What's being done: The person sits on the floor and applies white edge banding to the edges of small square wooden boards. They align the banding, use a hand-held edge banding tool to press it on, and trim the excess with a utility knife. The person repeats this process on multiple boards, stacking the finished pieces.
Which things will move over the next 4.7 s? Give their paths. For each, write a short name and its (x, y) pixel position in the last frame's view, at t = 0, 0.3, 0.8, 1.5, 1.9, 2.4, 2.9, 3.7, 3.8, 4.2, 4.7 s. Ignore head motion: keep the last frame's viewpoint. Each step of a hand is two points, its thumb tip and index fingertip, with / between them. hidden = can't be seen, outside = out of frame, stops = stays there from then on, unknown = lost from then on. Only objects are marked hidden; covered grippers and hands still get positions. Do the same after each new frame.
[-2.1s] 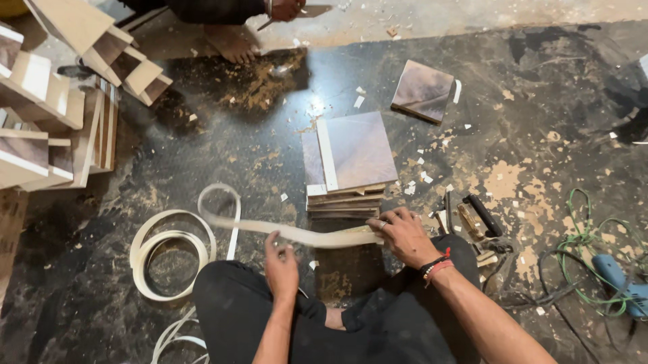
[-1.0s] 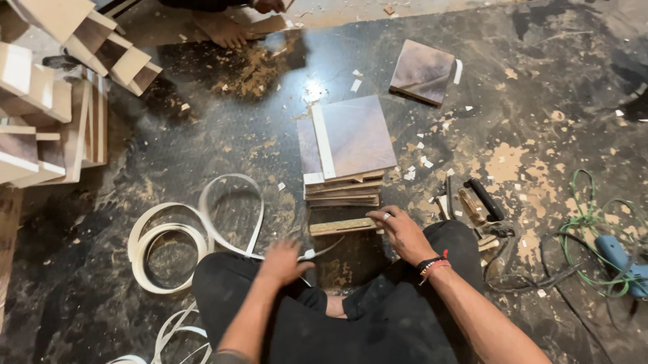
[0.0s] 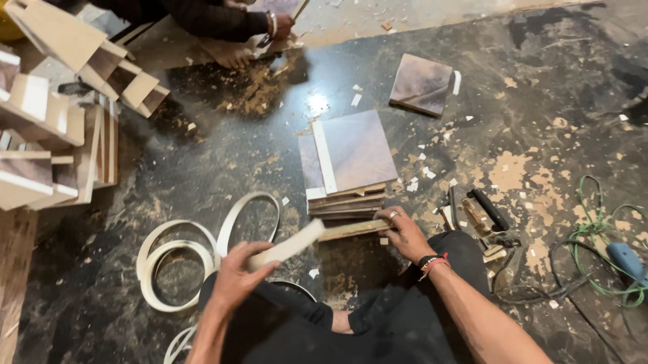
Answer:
long looped white edge banding strip: (248, 261) (270, 239) (270, 252) (273, 235) (274, 244) (274, 246) (273, 249) (277, 246) (277, 247) (275, 246) (266, 250)
old clothes iron with black handle: (478, 216) (478, 216) (478, 216) (478, 216) (478, 216) (478, 216) (479, 225) (416, 221) (408, 221) (393, 223) (373, 227)
left hand: (281, 265)/(275, 245) (339, 247)/(342, 226) (344, 245)/(340, 224) (342, 243)/(348, 219) (345, 244)/(347, 220) (345, 243)/(346, 221) (344, 241)/(344, 220) (351, 235)/(351, 215) (353, 235)/(352, 215) (349, 238)/(345, 218) (330, 245)/(324, 230)
right hand: (384, 230)/(377, 216) (381, 236)/(377, 217) (374, 237)/(372, 213) (392, 232)/(393, 215) (394, 229)/(393, 212) (433, 205)/(439, 192) (471, 201)/(478, 194) (411, 200)/(416, 188) (400, 200)/(405, 190) (382, 203)/(392, 190) (363, 210)/(370, 195)

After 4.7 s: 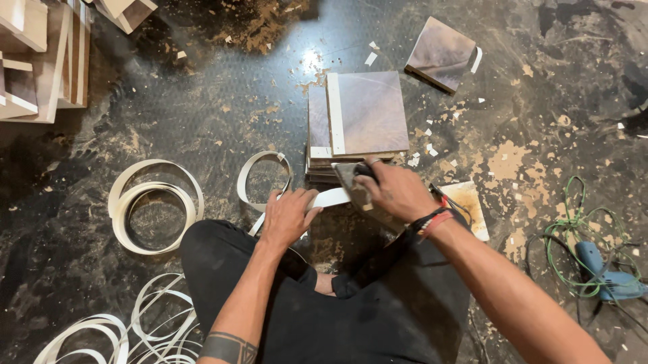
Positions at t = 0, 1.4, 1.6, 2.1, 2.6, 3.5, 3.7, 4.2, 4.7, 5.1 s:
square laminated wooden board: (342, 199) (369, 190) (371, 190) (371, 189) (367, 192) (366, 192) (366, 192) (353, 194) (345, 196) (340, 194)
long looped white edge banding strip: (253, 204) (252, 208) (253, 211) (248, 214) (242, 220) (241, 219) (245, 213) stops
old clothes iron with black handle: (372, 196) (352, 205) (351, 204) (353, 205) (351, 206) (348, 206) (353, 205) (394, 196) (505, 181) (568, 272)
left hand: (320, 209)/(316, 193) (323, 197)/(317, 195) (327, 197)/(320, 195) (325, 191)/(320, 190) (318, 197)/(317, 194) (297, 220)/(297, 203) (312, 211)/(309, 197) (323, 209)/(320, 204) (307, 212)/(304, 208) (300, 210)/(297, 205)
right hand: (361, 178)/(370, 164) (343, 178)/(361, 173) (344, 178)/(362, 174) (343, 176)/(363, 173) (341, 181)/(360, 173) (338, 181)/(357, 176) (343, 181)/(363, 176) (382, 178)/(398, 170) (487, 180)/(498, 173) (554, 235)/(571, 237)

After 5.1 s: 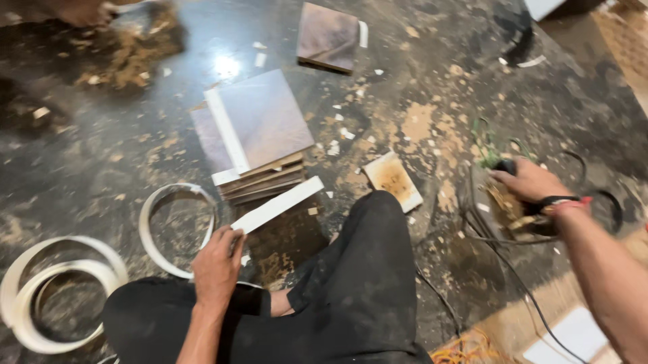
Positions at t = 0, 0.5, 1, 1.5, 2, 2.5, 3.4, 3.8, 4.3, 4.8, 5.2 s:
square laminated wooden board: (278, 207) (274, 210) (285, 207) (294, 213) (292, 216) (293, 218) (301, 216) (297, 202) (305, 207) stops
old clothes iron with black handle: (508, 202) (405, 182) (402, 174) stops
left hand: (243, 238)/(239, 233) (237, 242)/(233, 236) (250, 240)/(244, 235) (259, 231)/(254, 226) (264, 222)/(250, 214) (262, 226)/(256, 222) (280, 227)/(277, 198) (281, 188)/(274, 191) (281, 195)/(281, 206) (274, 201)/(271, 210) (270, 199)/(266, 204)
right hand: (487, 173)/(502, 170) (399, 159)/(406, 152) (329, 191)/(324, 165) (326, 213)/(322, 195) (295, 207)/(300, 198) (292, 198)/(302, 199) (314, 192)/(319, 193) (300, 182)/(309, 183) (305, 175)/(316, 178) (321, 165)/(328, 158) (337, 190)/(338, 200)

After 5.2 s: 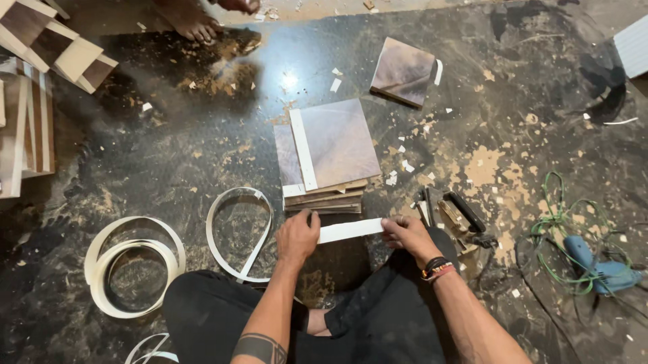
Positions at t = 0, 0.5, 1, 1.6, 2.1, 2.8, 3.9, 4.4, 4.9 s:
square laminated wooden board: (350, 231) (350, 230) (342, 233) (330, 235) (336, 242) (337, 266) (213, 123) stops
square laminated wooden board with white stripe: (335, 145) (335, 145) (335, 145) (335, 145) (335, 145) (335, 145) (335, 145) (341, 152) (387, 208)
long looped white edge banding strip: (223, 263) (223, 263) (223, 263) (223, 263) (223, 263) (223, 263) (231, 267) (225, 260) (213, 245)
left hand: (316, 214)/(310, 218) (316, 212)/(313, 217) (316, 215)/(313, 222) (308, 217)/(306, 221) (289, 211)/(303, 217) (304, 291)/(298, 272) (278, 267)/(281, 260) (254, 270)/(256, 270) (237, 262)/(238, 259)
right hand: (382, 218)/(381, 228) (379, 223)/(390, 225) (355, 208)/(360, 206) (334, 219)/(349, 223) (375, 213)/(363, 224) (392, 267)/(380, 254) (366, 209)/(376, 188) (369, 197)/(358, 177) (434, 193)/(434, 175)

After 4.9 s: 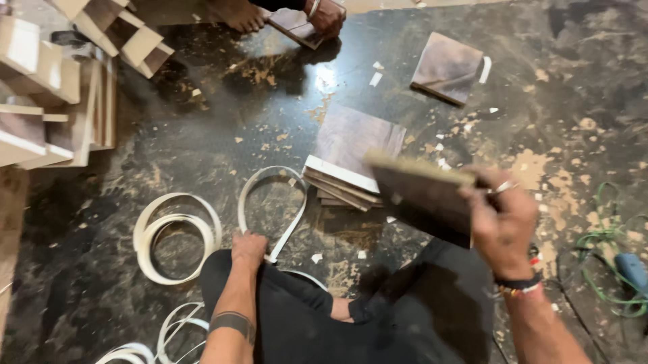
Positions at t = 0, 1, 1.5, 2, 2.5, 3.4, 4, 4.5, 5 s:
square laminated wooden board with white stripe: (423, 197) (354, 228) (366, 231) (372, 224) (373, 224) stops
long looped white edge banding strip: (244, 226) (253, 233) (281, 228) (283, 224) (285, 213) (287, 230) (276, 234) (276, 233) (282, 231)
old clothes iron with black handle: (490, 222) (490, 222) (490, 222) (490, 222) (490, 222) (490, 222) (490, 222) (482, 221) (502, 227)
left hand: (264, 246)/(265, 243) (306, 231)/(292, 216) (379, 223)/(370, 216) (369, 230)/(363, 210) (336, 234)/(340, 207) (368, 237)/(378, 220) (364, 235)/(367, 226) stops
right hand: (469, 192)/(471, 173) (396, 233)/(389, 215) (384, 238)/(388, 211) (384, 229)/(388, 210) (403, 229)/(407, 210) (402, 229)/(403, 210) (402, 229)/(405, 208) (484, 204)/(497, 201) (503, 208)/(517, 197)

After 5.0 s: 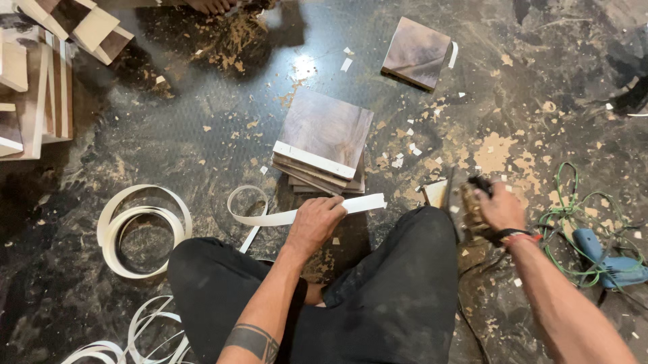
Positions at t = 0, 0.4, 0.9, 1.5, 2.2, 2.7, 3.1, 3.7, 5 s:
square laminated wooden board with white stripe: (349, 208) (349, 208) (354, 208) (329, 210) (334, 209) (348, 204) (356, 202) (364, 200) (355, 204)
long looped white edge banding strip: (257, 220) (256, 219) (262, 219) (251, 217) (251, 218) (249, 213) (255, 214) (261, 220) (264, 207)
old clothes iron with black handle: (472, 207) (440, 199) (392, 208) (353, 211) (371, 209) (337, 211) (329, 210) stops
left hand: (340, 216)/(340, 211) (341, 216)/(341, 211) (351, 215)/(350, 208) (313, 218)/(312, 212) (315, 217)/(312, 213) (304, 207)/(299, 203) (311, 206)/(305, 204) (319, 203)/(313, 205) (289, 223)/(287, 205)
right hand: (474, 189)/(487, 179) (450, 175)/(454, 159) (392, 186)/(404, 171) (351, 190)/(362, 176) (372, 185)/(385, 172) (336, 187)/(350, 173) (329, 184)/(344, 175) (334, 182)/(350, 171) (330, 184)/(348, 177)

